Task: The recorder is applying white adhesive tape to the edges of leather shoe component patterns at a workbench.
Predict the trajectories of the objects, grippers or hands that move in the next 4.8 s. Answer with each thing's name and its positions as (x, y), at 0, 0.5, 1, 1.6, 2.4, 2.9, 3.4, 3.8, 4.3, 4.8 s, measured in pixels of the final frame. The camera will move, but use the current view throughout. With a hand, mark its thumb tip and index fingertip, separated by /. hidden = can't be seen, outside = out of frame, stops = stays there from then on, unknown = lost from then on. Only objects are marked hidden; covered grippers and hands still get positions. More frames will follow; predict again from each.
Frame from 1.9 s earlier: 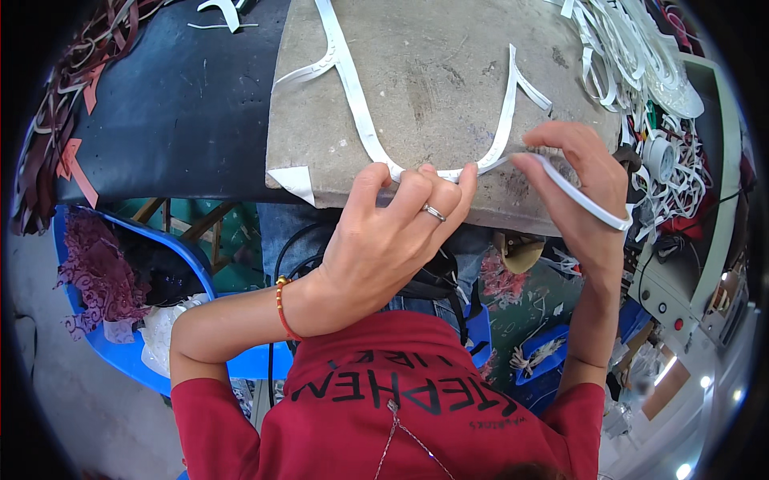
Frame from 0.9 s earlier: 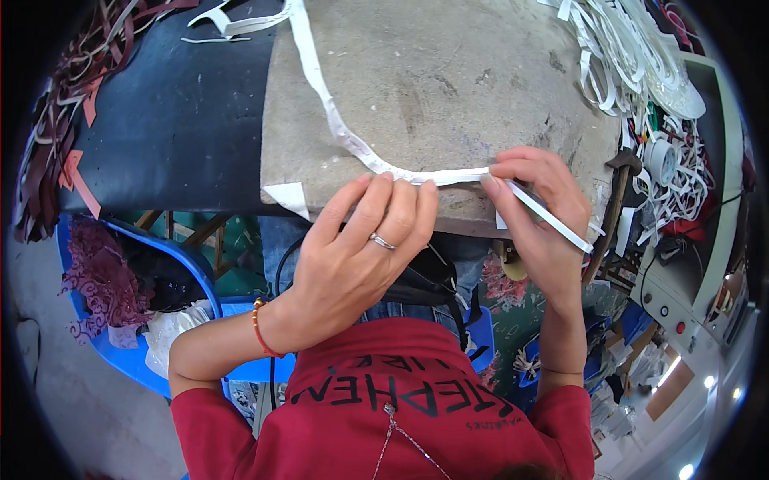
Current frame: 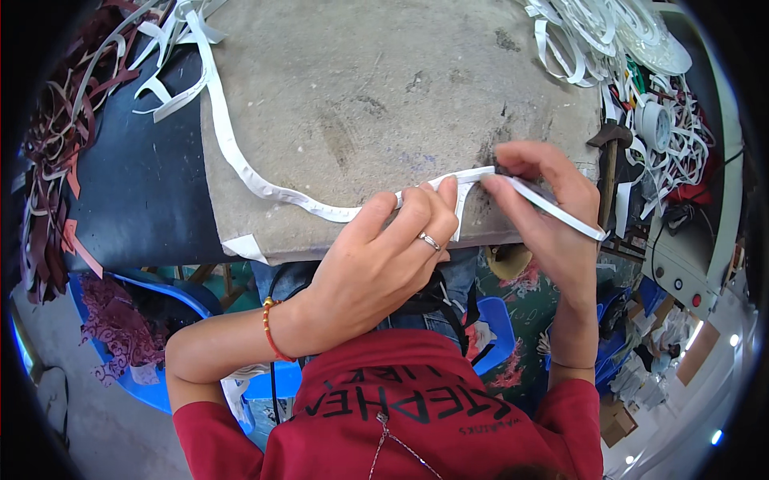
thin white adhesive tape roll: (555, 210) (654, 240) (570, 238) (560, 261) (389, 223) (365, 211) (390, 180) (465, 170) (705, 138) (635, 82)
white branched leather shoe strip: (300, 200) (340, 257) (335, 241) (342, 244) (363, 271) (353, 269) (361, 270) (366, 266) (568, 25) hidden
left hand: (423, 250)/(449, 183) (476, 245)/(481, 170) (471, 204)/(499, 169) (478, 206)/(521, 173) (288, 257)/(273, 226) (300, 267)/(283, 241) (327, 261)/(294, 205) (321, 249)/(292, 195) (226, 21)/(207, 19) unknown
right hand: (494, 182)/(503, 170) (640, 170)/(628, 164) (531, 165)/(556, 115) (533, 199)/(540, 198) (290, 195)/(226, 139) (295, 194)/(237, 177) (309, 187)/(299, 161) (382, 134)/(400, 126) (648, 63)/(653, 36) (596, 22)/(611, 6)

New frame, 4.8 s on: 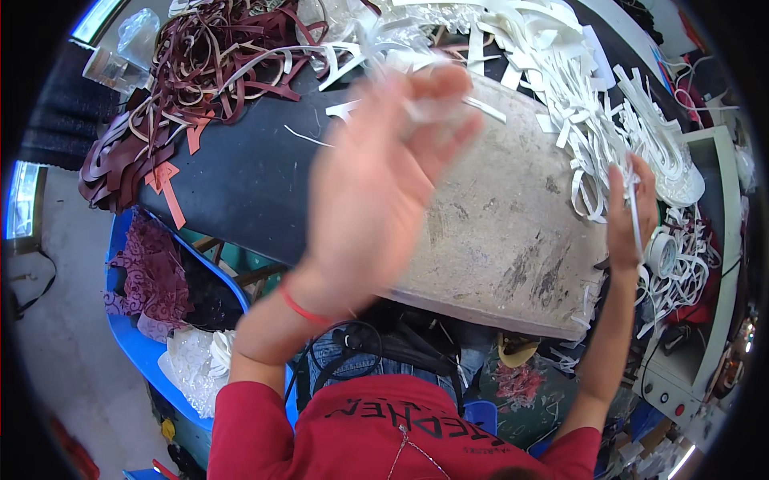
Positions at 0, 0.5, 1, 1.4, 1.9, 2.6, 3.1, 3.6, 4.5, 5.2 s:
thin white adhesive tape roll: (633, 214) (525, 263) (574, 311) (593, 308) (626, 320) (456, 252) (533, 273) (505, 316) (538, 332) (517, 300)
white branched leather shoe strip: hidden (412, 272) (536, 266) (539, 270) (524, 265) (487, 248) (472, 254) (534, 263) (505, 267) (438, 266)
white branched leather shoe strip: hidden (397, 137) (369, 68) (321, 99) stops
left hand: (372, 79)/(427, 73) (450, 332)/(465, 305) (375, 85)/(398, 60) (418, 281)/(446, 257) (400, 295)/(425, 271) (367, 279)/(367, 250) (383, 301)/(378, 244) (452, 331)/(449, 257) (449, 319)/(466, 251) (425, 325)/(447, 276)
right hand: (613, 167)/(627, 152) (472, 232)/(498, 206) (544, 271)/(574, 255) (569, 261)/(582, 255) (614, 269)/(617, 259) (397, 239)/(382, 191) (479, 258)/(486, 248) (469, 265)/(477, 264) (511, 280)/(516, 271) (468, 278)/(474, 265)

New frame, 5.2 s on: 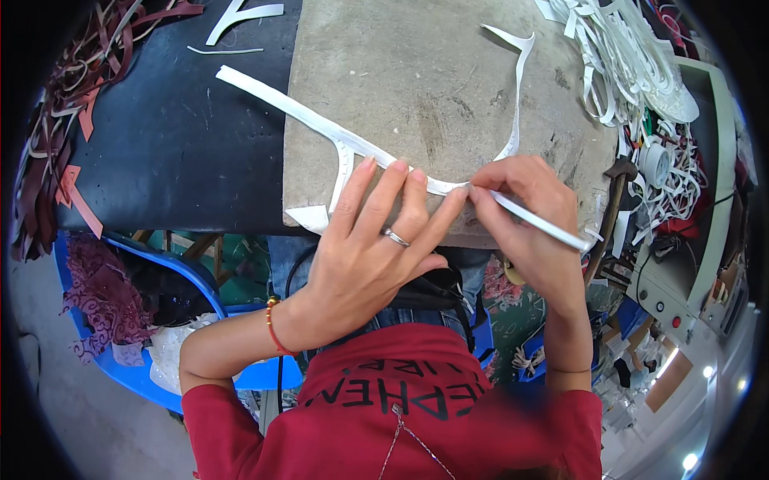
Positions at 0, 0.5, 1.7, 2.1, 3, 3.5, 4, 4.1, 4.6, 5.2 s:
thin white adhesive tape roll: (543, 223) (548, 233) (539, 217) (536, 224) (491, 247) (539, 213) (563, 161) (578, 151) (637, 208) (575, 227)
white branched leather shoe strip: (439, 187) (430, 184) (400, 202) (366, 190) (348, 179) (335, 173) (318, 181) (314, 180) (351, 214) (360, 210)
left hand: (428, 262)/(453, 198) (407, 255)/(439, 189) (372, 246)/(422, 198) (411, 256)/(424, 202) (413, 256)/(409, 194) (430, 245)/(443, 177) (453, 238)/(471, 160) (456, 235)/(476, 157) (497, 220)/(497, 154) (486, 190)/(510, 159)
right hand: (477, 198)/(483, 181) (491, 189)/(495, 180) (470, 187)/(471, 180) (464, 197)/(467, 165) (432, 204)/(440, 174) (471, 170)/(473, 141) (502, 145)/(508, 118) (513, 141)/(517, 113) (616, 150)/(608, 142) (528, 163)/(536, 133)

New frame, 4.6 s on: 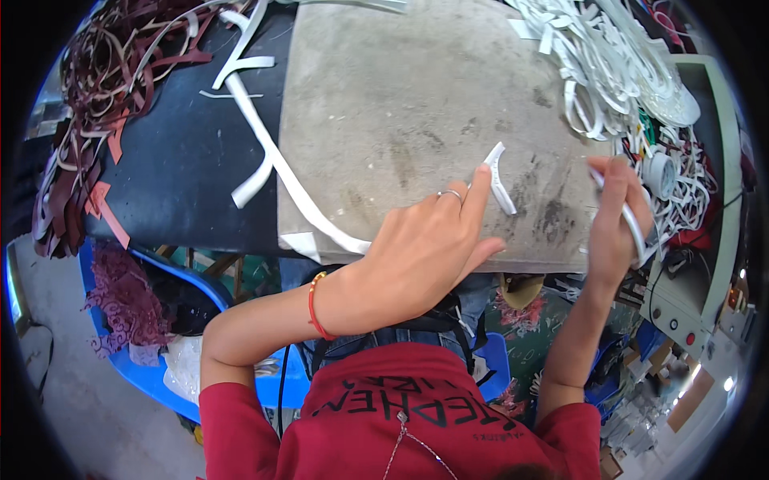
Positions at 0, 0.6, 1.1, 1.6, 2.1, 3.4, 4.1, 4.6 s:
thin white adhesive tape roll: (628, 222) (562, 247) (563, 245) (535, 284) (544, 359) (485, 166) (498, 174) (566, 223)
white branched leather shoe strip: (342, 239) (346, 235) (334, 221) (334, 229) (343, 242) (447, 240) (451, 242) (457, 242)
left hand: (480, 243)/(477, 179) (466, 214)/(490, 184) (467, 212)/(491, 191) (466, 220)/(503, 190) (467, 229)/(518, 203) (378, 250)/(370, 200) (413, 271)/(383, 205) (407, 225)/(388, 166)
right hand: (601, 163)/(595, 157) (512, 186)/(520, 156) (514, 180)/(523, 163) (515, 212)/(524, 212) (517, 284)/(531, 280) (395, 165)/(343, 119) (413, 162)/(411, 139) (493, 159)/(513, 140)

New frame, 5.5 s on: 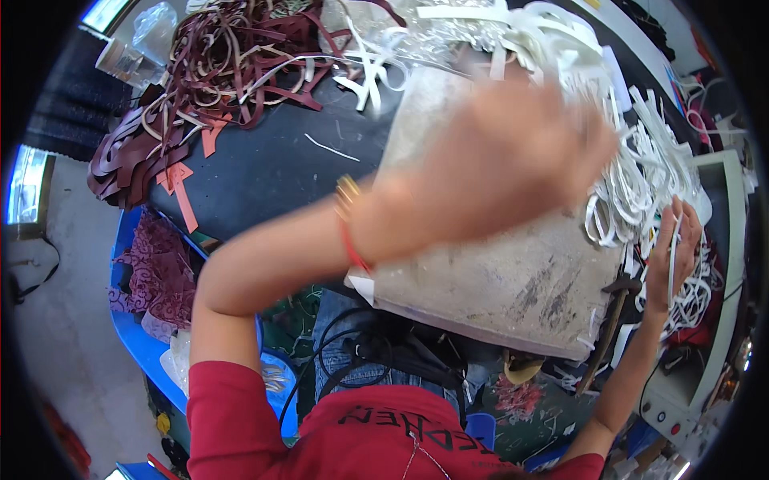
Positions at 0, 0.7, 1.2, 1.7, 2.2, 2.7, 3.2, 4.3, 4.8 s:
thin white adhesive tape roll: (673, 258) (558, 275) (542, 361) (588, 345) (491, 282) (571, 307) (541, 331) (503, 259) (546, 310)
white branched leather shoe strip: hidden (492, 187) (558, 263) (539, 305) (508, 284) (497, 282) (546, 278) (481, 217) (526, 256)
left hand: (531, 135)/(557, 109) (469, 192)/(486, 177) (543, 253)/(583, 245) (468, 356)/(487, 300) (401, 296)/(402, 257) (418, 327)/(422, 259) (427, 326)/(433, 262) (453, 338)/(465, 286) (435, 338)/(437, 256)
right hand: (665, 209)/(677, 196) (512, 237)/(533, 206) (521, 314)/(560, 302) (587, 280)/(576, 266) (429, 246)/(424, 203) (525, 280)/(530, 269) (497, 295)/(505, 296) (426, 214)/(430, 186) (491, 279)/(501, 266)

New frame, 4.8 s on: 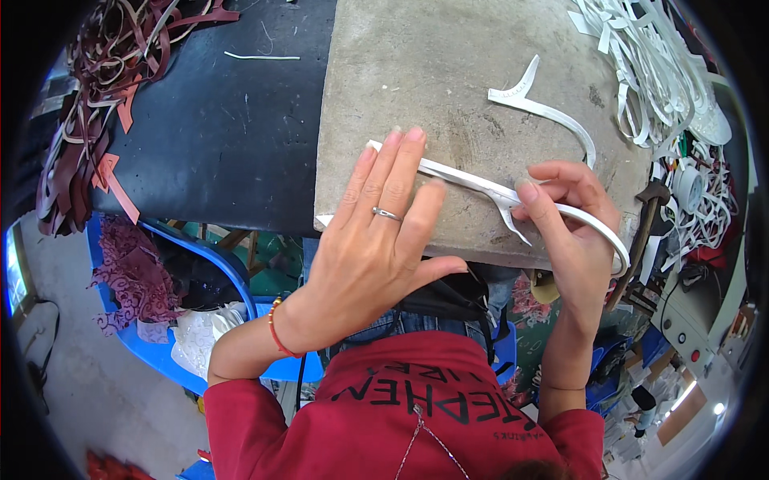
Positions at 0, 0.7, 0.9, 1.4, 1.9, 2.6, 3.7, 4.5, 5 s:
thin white adhesive tape roll: (595, 232) (562, 272) (616, 261) (566, 287) (597, 282) (544, 287) (571, 266) (570, 259) (596, 238)
white branched leather shoe strip: (589, 162) (588, 178) (585, 216) (559, 210) (546, 217) (515, 211) (478, 206) (436, 182) (429, 181)
left hand: (455, 271)/(447, 163) (475, 268)/(493, 192) (475, 276)/(501, 199) (482, 280)/(514, 201) (485, 270)/(525, 217) (485, 279)/(507, 214) (467, 272)/(492, 217) (452, 270)/(475, 220) (479, 270)/(505, 218)
right hand: (522, 189)/(532, 171) (522, 209)/(545, 185) (566, 232)/(576, 214) (529, 231)/(540, 227) (556, 235)/(568, 222) (516, 227)/(532, 224) (523, 224)/(534, 205) (515, 221)/(524, 204) (547, 201)/(552, 183)

